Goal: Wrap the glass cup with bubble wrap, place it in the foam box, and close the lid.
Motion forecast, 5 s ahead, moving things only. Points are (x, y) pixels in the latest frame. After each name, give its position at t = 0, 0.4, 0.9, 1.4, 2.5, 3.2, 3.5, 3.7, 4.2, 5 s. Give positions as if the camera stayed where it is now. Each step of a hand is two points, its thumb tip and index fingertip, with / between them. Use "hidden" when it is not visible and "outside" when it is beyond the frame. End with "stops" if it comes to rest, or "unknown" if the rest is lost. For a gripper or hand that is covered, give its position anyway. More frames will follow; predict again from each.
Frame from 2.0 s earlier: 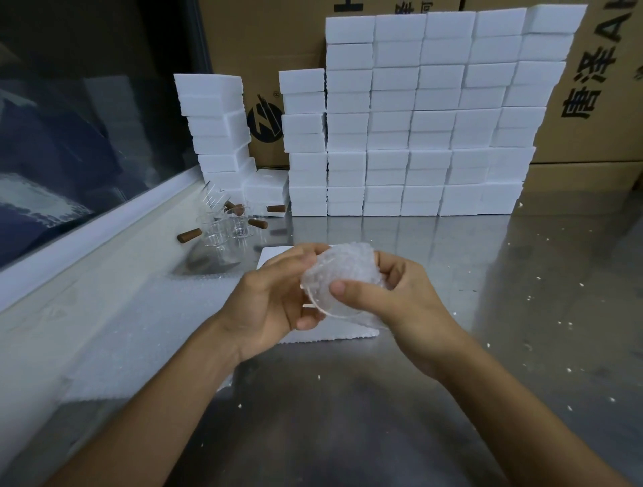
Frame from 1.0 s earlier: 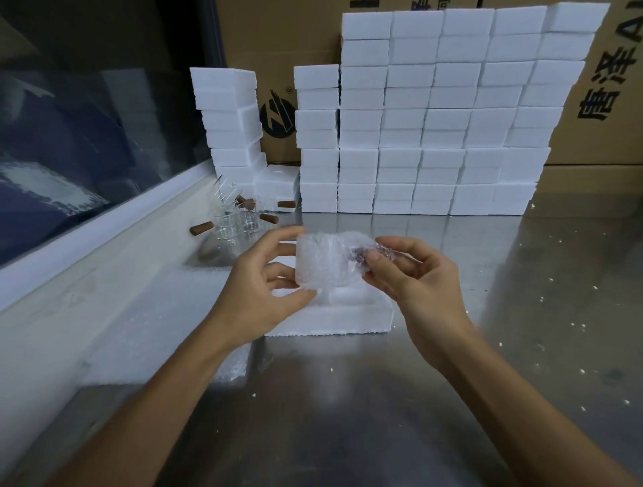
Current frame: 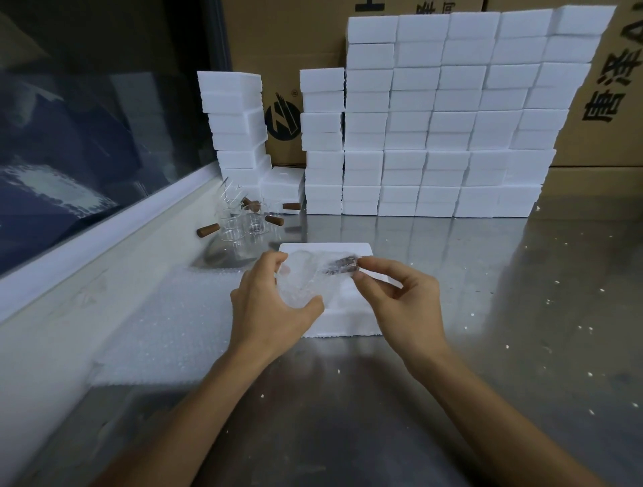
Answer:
white foam box base: (337, 315) (337, 315) (337, 315) (337, 315) (337, 315) (331, 323) (331, 323) (330, 323) (326, 322) (320, 317)
white foam box lid: (327, 253) (327, 253) (327, 253) (327, 253) (335, 273) (333, 278) (332, 279) (332, 278) (331, 278) (322, 270)
left hand: (324, 297)/(291, 258) (318, 294)/(287, 268) (323, 292)/(293, 264) (329, 290)/(297, 269) (285, 267)/(282, 259) (291, 263)/(279, 250) (283, 263)/(280, 253) (284, 267)/(277, 256) (290, 268)/(287, 248) (298, 299)/(309, 253)
right hand: (358, 274)/(357, 261) (351, 285)/(348, 258) (354, 300)/(357, 282) (348, 301)/(356, 278) (395, 270)/(390, 256) (349, 312)/(371, 256) (351, 316)/(367, 259) (351, 312)/(365, 256) (357, 323)/(371, 267) (298, 352)/(329, 278)

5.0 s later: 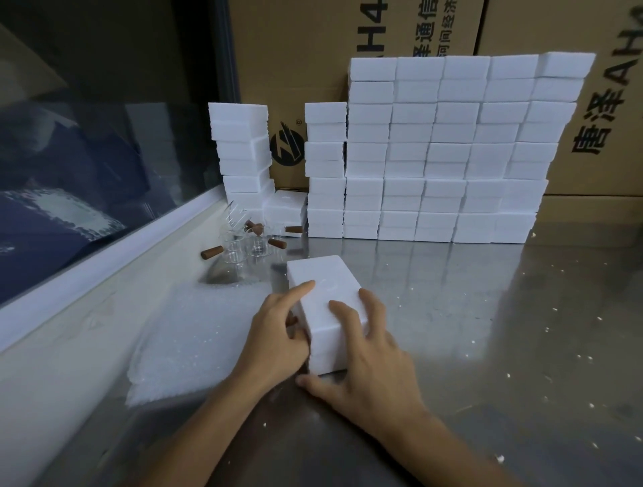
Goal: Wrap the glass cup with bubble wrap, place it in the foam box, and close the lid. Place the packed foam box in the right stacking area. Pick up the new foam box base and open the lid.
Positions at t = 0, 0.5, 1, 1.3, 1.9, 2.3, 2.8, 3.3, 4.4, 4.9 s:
white foam box base: (323, 343) (328, 243) hidden hidden hidden (328, 93) stops
white foam box lid: (325, 296) (339, 222) hidden hidden hidden (329, 74) stops
white foam box base: (240, 131) (240, 131) (240, 131) (240, 131) (240, 131) (240, 131) hidden hidden (341, 318) (341, 347)
white foam box lid: (238, 112) (238, 112) (238, 112) (238, 112) (238, 112) (238, 112) hidden hidden (339, 284) (334, 278)
left hand: (301, 323)/(313, 278) (285, 322)/(286, 305) unknown
right hand: (301, 379)/(333, 304) (323, 268)/(360, 221) unknown

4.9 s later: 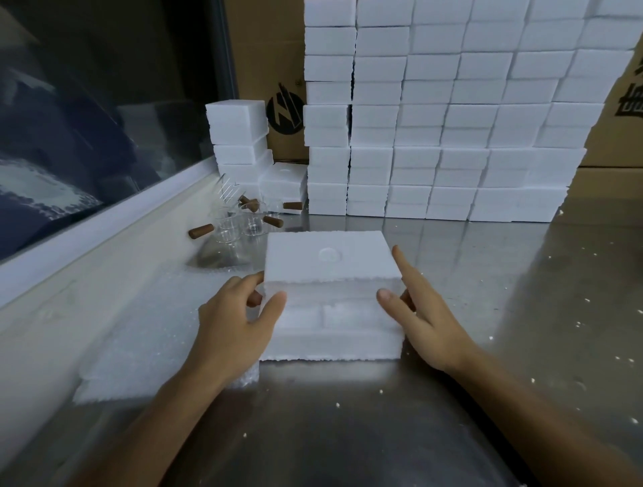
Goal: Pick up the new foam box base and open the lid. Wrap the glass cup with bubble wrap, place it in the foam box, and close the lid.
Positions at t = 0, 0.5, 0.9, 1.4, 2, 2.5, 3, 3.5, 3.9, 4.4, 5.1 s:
white foam box lid: (331, 263) (331, 275) (332, 279) (323, 278) stops
glass cup with wooden handle: (251, 224) (251, 224) (251, 224) (251, 224) (251, 223) (293, 216) (300, 265) (327, 266) (337, 275) (351, 262) (347, 264)
clear bubble wrap sheet: (166, 329) (166, 329) (166, 329) (166, 329) (166, 329) (166, 329) (166, 329) (166, 329) (194, 321) (228, 249) (235, 304)
left hand: (281, 291)/(276, 280) (278, 279)/(274, 316) (280, 281)/(284, 281) (298, 290)/(303, 284) (296, 283)/(302, 283) (289, 277)/(295, 289) (313, 292)/(276, 229) (254, 280)/(241, 252) (221, 296)/(215, 300) (200, 277)/(222, 281) (272, 287)/(263, 304)
right hand: (381, 293)/(393, 243) (388, 287)/(377, 278) (380, 283)/(386, 270) (324, 264)/(328, 255) (275, 222)/(274, 219) (322, 214)/(315, 220) (336, 259)/(321, 243) (323, 312)/(340, 286) (312, 322)/(330, 250) (323, 310)/(332, 224) (321, 311)/(330, 228)

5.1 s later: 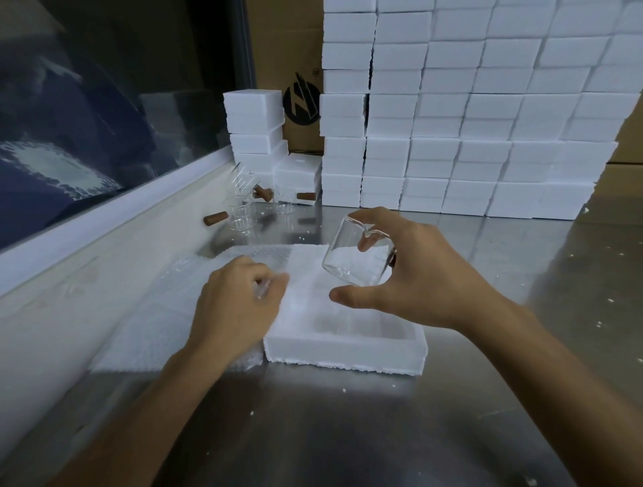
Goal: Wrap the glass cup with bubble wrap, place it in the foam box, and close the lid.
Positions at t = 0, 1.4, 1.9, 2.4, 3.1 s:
glass cup with wooden handle: (359, 252) (334, 235) (313, 233) (333, 246) (362, 248)
clear bubble wrap sheet: (246, 286) (258, 271) (295, 229) (323, 231) (339, 223)
left hand: (283, 272)/(274, 289) (240, 274)/(255, 255) (297, 280)/(280, 215) (314, 296)/(326, 222) (363, 320)/(385, 254)
right hand: (330, 296)/(342, 214) (335, 219)/(325, 228) (341, 205)/(300, 253) (333, 247)/(336, 224) (339, 248)/(348, 233)

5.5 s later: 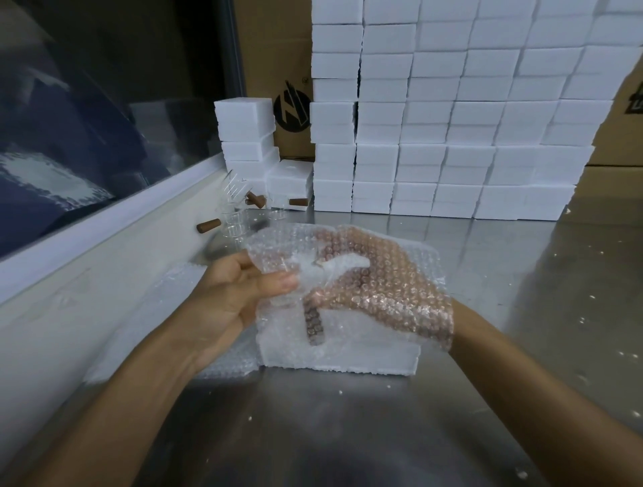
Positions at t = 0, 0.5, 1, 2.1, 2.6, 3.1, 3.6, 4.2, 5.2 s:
glass cup with wooden handle: (306, 269) (255, 243) (300, 272) (292, 284) (310, 285) (317, 289) (318, 285) (320, 284) (291, 288)
clear bubble wrap sheet: (347, 284) (302, 224) (322, 217) (289, 254) (307, 265) (314, 279) (318, 278) (320, 279) (291, 285)
left hand: (299, 287)/(301, 259) (261, 242)/(266, 226) (310, 269)/(312, 247) (264, 231)/(297, 228) (271, 238)/(289, 228) (283, 261)/(268, 220) (337, 292)/(323, 240) (338, 295)/(334, 286) (329, 305)/(296, 248)

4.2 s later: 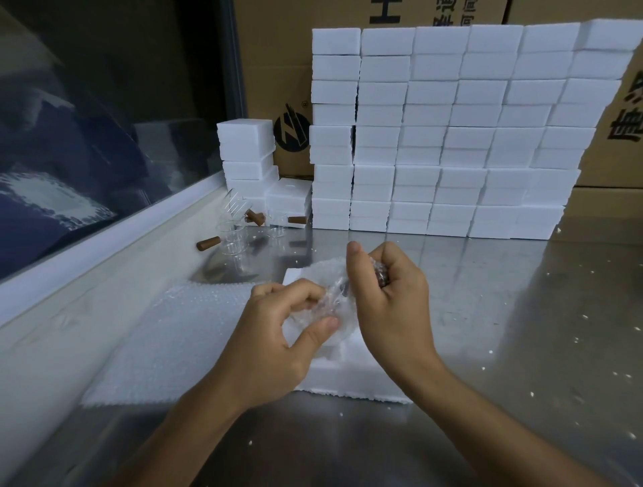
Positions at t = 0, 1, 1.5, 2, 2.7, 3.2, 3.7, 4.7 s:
glass cup with wooden handle: (321, 306) (294, 310) (285, 313) (312, 300) (317, 308) (308, 283) (314, 287) (303, 324)
clear bubble wrap sheet: (321, 301) (294, 307) (285, 311) (312, 298) (317, 306) (310, 283) (316, 287) (305, 324)
left hand: (339, 316)/(335, 307) (331, 328)/(299, 270) (315, 291)/(294, 293) (279, 283)/(310, 286) (304, 307)/(327, 284) (298, 331)/(291, 261) (313, 323)/(296, 267) (321, 352)/(300, 305)
right hand: (353, 243)/(367, 284) (280, 313)/(322, 341) (274, 355)/(286, 286) (315, 329)/(299, 312) (313, 318)/(304, 293) (347, 257)/(330, 269) (348, 260)/(344, 280) (344, 311)/(344, 311)

